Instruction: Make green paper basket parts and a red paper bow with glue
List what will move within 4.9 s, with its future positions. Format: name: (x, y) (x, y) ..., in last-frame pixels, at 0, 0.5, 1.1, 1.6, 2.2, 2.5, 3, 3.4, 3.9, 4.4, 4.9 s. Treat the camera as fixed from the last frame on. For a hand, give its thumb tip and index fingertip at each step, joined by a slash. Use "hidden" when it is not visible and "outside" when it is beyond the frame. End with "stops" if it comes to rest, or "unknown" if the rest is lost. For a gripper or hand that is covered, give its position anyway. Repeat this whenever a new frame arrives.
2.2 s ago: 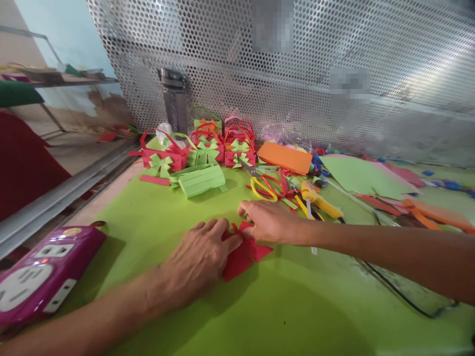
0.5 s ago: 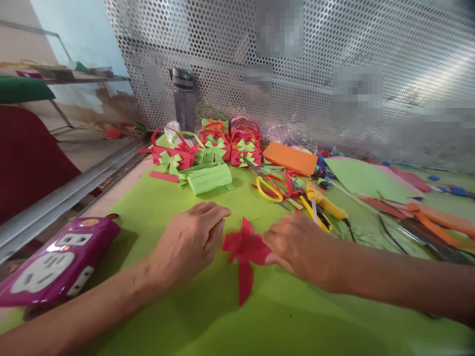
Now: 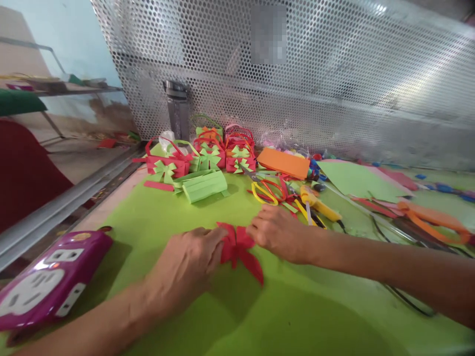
red paper bow: (239, 247) (237, 248) (236, 248) (237, 248) (236, 250) (233, 249) (232, 240) (236, 240) (235, 241) (241, 243) (243, 250)
yellow hot glue gun: (316, 203) (316, 203) (316, 203) (316, 203) (316, 203) (316, 203) (315, 199) (326, 186) (283, 230) (291, 214) (286, 202)
left hand: (221, 243)/(220, 254) (239, 270)/(238, 265) (250, 294)/(237, 269) (246, 293)/(238, 268) (247, 294)/(240, 266) (237, 292)/(236, 267) (228, 278)/(231, 255) (239, 280)/(234, 253) (244, 286)/(234, 255) (244, 287)/(236, 254) (229, 242)/(225, 251)
right hand: (261, 232)/(258, 239) (259, 221)/(258, 227) (262, 231)/(254, 228) (254, 231)/(255, 230) (239, 235)/(229, 240) (264, 198)/(259, 200) (322, 211)/(318, 203) (317, 200)/(318, 192) (288, 258)/(286, 260) (292, 243)/(283, 237) (296, 221)/(282, 225)

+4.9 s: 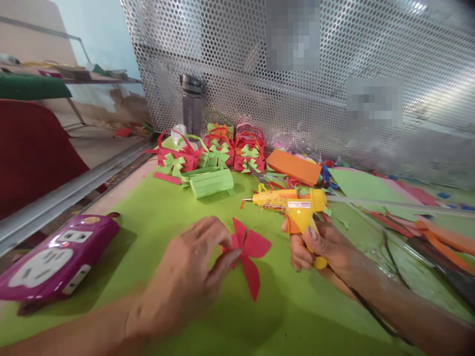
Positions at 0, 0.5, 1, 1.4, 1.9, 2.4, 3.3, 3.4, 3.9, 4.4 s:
yellow hot glue gun: (295, 208) (303, 204) (304, 222) (301, 251) (289, 254) (287, 254) (285, 255) (288, 255) (283, 256) (281, 255)
left hand: (231, 242)/(226, 250) (197, 206)/(203, 209) (223, 234)/(218, 240) (231, 255)/(230, 257) (230, 257)/(229, 263) (230, 263)/(227, 268) (233, 264)/(224, 269) stops
right hand: (305, 228)/(288, 231) (308, 226)/(291, 229) (308, 248)/(294, 246) (309, 289)/(292, 279) (294, 291)/(285, 282) (294, 290)/(300, 301) (293, 293)/(302, 304) (294, 293)/(303, 303) (289, 292)/(291, 293) (287, 289)/(273, 264)

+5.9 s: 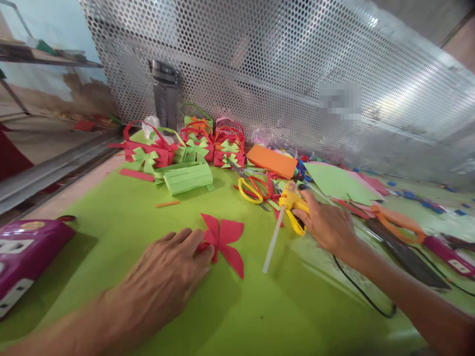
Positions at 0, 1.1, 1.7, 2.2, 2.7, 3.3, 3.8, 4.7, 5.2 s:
right hand: (295, 210)/(301, 193) (227, 215)/(238, 223) (245, 224)/(230, 225) (229, 234)/(229, 236) (225, 239)/(225, 240) (227, 239)/(231, 239) (229, 238)/(231, 240) (231, 238)/(233, 240) (233, 238)/(234, 241)

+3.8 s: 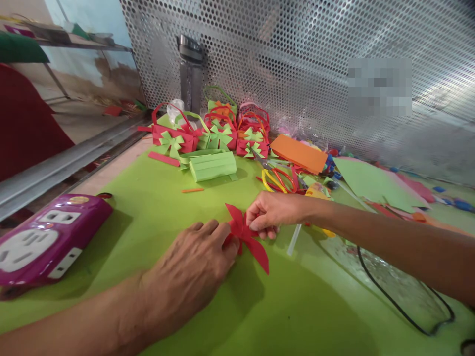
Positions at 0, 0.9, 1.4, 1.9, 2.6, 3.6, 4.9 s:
left hand: (222, 254)/(226, 262) (223, 255)/(226, 262) (229, 253)/(227, 259) (235, 253)/(231, 255) (240, 247)/(245, 240) (236, 224)/(247, 228) (242, 229)/(247, 234)
right hand: (253, 231)/(255, 233) (255, 230)/(258, 233) (258, 231)/(258, 233) (257, 230)/(257, 233) (255, 229)/(254, 233) (252, 223)/(247, 224) (249, 217)/(248, 222)

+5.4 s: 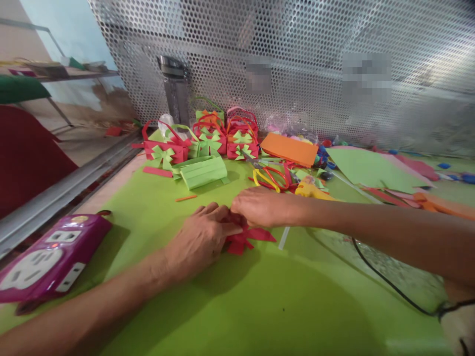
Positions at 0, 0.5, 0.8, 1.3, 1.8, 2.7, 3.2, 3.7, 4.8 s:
right hand: (243, 218)/(241, 222) (245, 214)/(243, 214) (261, 213)/(261, 219) (258, 223)/(255, 218) (256, 246)/(250, 223) (261, 247)/(249, 224) (272, 232)/(256, 230) (263, 228)/(256, 229) (257, 231)/(261, 236)

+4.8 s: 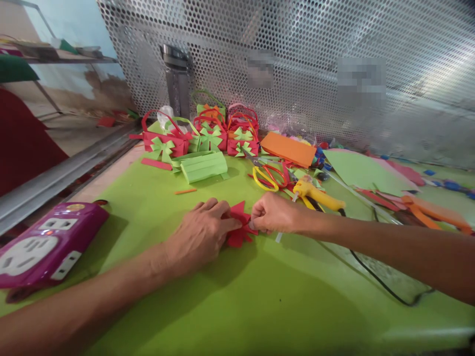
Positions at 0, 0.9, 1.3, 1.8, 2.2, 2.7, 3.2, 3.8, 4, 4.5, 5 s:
left hand: (231, 225)/(242, 227) (231, 229)/(239, 228) (229, 228)/(241, 226) (235, 232)/(241, 227) (233, 233)/(237, 230) (232, 233)/(237, 230) (232, 233)/(232, 232) (234, 236)/(230, 235) (234, 233)/(233, 232) stops
right hand: (256, 226)/(260, 231) (254, 225)/(259, 231) (254, 225)/(257, 230) (255, 224)/(257, 229) (256, 222)/(256, 230) (252, 224)/(254, 230) (262, 213)/(249, 212) (267, 221)/(249, 218) (273, 218)/(247, 210) (271, 218)/(245, 206) (275, 204)/(254, 196)

